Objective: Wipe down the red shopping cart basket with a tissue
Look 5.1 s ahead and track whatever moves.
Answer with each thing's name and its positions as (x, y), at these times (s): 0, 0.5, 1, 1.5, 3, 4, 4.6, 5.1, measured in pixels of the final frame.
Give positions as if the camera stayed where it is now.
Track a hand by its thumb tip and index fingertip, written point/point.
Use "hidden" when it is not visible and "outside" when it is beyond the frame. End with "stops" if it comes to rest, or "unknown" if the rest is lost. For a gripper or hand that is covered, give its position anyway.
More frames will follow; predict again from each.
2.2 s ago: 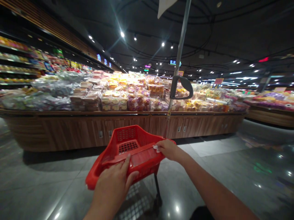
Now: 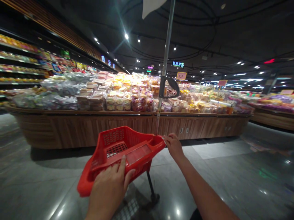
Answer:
red shopping cart: (123, 156) (120, 155) (121, 156) (125, 159) (140, 153) (137, 153) (137, 155) (139, 159)
white tissue: (165, 141) (162, 141) (159, 145) (163, 152) (171, 160) (163, 161) (169, 158) (159, 157)
left hand: (130, 169)/(124, 157) (127, 171)/(122, 158) (122, 174)/(117, 160) (115, 185)/(114, 167) (158, 161)/(159, 155) (151, 179)/(151, 165) (142, 189)/(142, 169) (149, 189)/(148, 172)
right hand: (164, 138)/(163, 137) (163, 142)/(159, 144) (158, 143)/(157, 148) (162, 149)/(161, 153) (173, 163)/(171, 162) (167, 164)/(158, 164) (172, 159)/(166, 154) (160, 163)/(154, 159)

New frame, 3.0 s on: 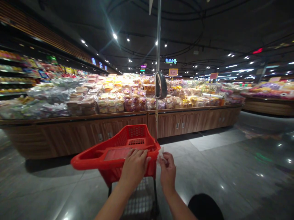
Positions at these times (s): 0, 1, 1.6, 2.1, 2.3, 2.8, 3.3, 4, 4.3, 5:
red shopping cart: (130, 152) (126, 152) (126, 153) (127, 157) (128, 158) (128, 159) (134, 161) (143, 163) stops
white tissue: (161, 155) (152, 156) (158, 153) (150, 153) (150, 156) (147, 160) (144, 163) (134, 164) hidden hidden
left hand: (148, 157)/(149, 151) (141, 174)/(140, 162) (131, 184)/(132, 166) (137, 183)/(136, 168) (139, 180)/(138, 173) (131, 183)/(132, 176) (123, 184)/(125, 177) (122, 177)/(120, 173) (117, 176)/(115, 171) (112, 180)/(109, 172)
right hand: (163, 157)/(161, 156) (156, 159)/(147, 159) (161, 153)/(156, 149) (151, 159)/(145, 155) (152, 162)/(145, 158) (150, 164)/(143, 160) (148, 168)/(141, 164) (139, 166)/(130, 165) (129, 162)/(123, 168) unknown

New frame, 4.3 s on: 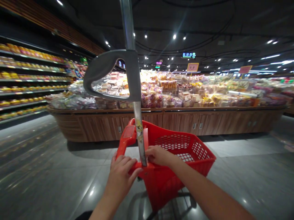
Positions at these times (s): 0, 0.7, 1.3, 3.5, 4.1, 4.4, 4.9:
red shopping cart: (168, 160) (167, 155) (167, 154) (167, 159) (168, 164) (169, 165) (167, 164)
white tissue: hidden hidden (138, 148) (137, 150) (146, 155) (147, 157) (150, 158)
left hand: (141, 168)/(138, 163) (135, 171)/(132, 163) (135, 173)/(132, 164) (136, 167)/(133, 162) (135, 164)/(133, 160) stops

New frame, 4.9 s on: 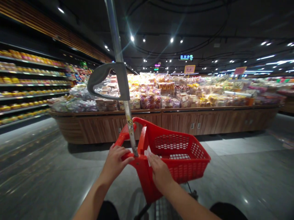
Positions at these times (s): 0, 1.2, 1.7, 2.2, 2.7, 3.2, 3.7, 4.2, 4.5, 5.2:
white tissue: (148, 154) (154, 201) (157, 204) (160, 206) (162, 198) (175, 194) (177, 193) (172, 200) (171, 193) (174, 165)
right hand: (152, 168)/(143, 154) (160, 187)/(158, 186) (167, 156)/(167, 160) (166, 154)/(166, 158) (163, 206)/(158, 188) (175, 179)/(171, 181) (181, 180)/(179, 165) (177, 200)/(172, 174) (180, 193)/(175, 186) (175, 170)/(170, 159)

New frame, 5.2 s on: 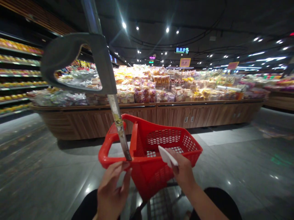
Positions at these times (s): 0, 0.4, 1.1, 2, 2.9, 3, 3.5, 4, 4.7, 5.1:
red shopping cart: (155, 152) (155, 152) (154, 148) (153, 145) (154, 143) (154, 144) (151, 146) (149, 145) (146, 145) (145, 144)
white tissue: (167, 156) (150, 164) (147, 159) (160, 156) (173, 152) (173, 152) (176, 156) (179, 157) (187, 156) (186, 157)
left hand: (131, 171)/(130, 163) (130, 161)/(126, 157) (131, 156)/(126, 153) (128, 150)/(124, 148) (148, 161)/(150, 155) (156, 156)/(156, 147) (148, 149)/(148, 150) (145, 148)/(144, 150) (142, 148)/(141, 148) (140, 148)/(140, 148)
right hand: (168, 160)/(163, 151) (158, 173)/(145, 157) (156, 166)/(143, 150) (169, 163)/(159, 149) (177, 158)/(171, 147) (177, 157)/(171, 147) (183, 162)/(175, 149) (186, 163)/(177, 150) (194, 166)/(185, 151) (192, 166)/(183, 152)

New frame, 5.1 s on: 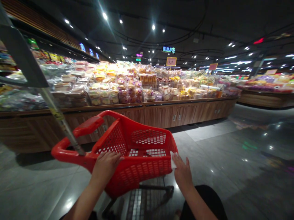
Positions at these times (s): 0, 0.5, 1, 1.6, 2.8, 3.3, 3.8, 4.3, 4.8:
red shopping cart: (128, 153) (125, 154) (121, 153) (116, 154) (113, 158) (114, 162) (114, 161) (115, 159) (120, 158)
white tissue: (173, 160) (153, 162) (172, 162) (167, 158) (163, 174) (169, 165) (169, 162) (168, 163) (165, 169)
left hand: (122, 157)/(121, 158) (119, 157)/(118, 158) (115, 157)/(115, 155) (156, 165)/(158, 166) (154, 177)/(157, 178) (156, 183)/(159, 182) (156, 184)/(160, 184) (155, 186)/(156, 186) (150, 190)/(151, 190)
right hand: (180, 169)/(170, 155) (160, 169)/(151, 156) (181, 172)/(171, 157) (174, 167)/(165, 154) (163, 177)/(160, 177) (169, 167)/(166, 162) (169, 163)/(168, 164) (168, 163)/(166, 164) (166, 170)/(165, 172)

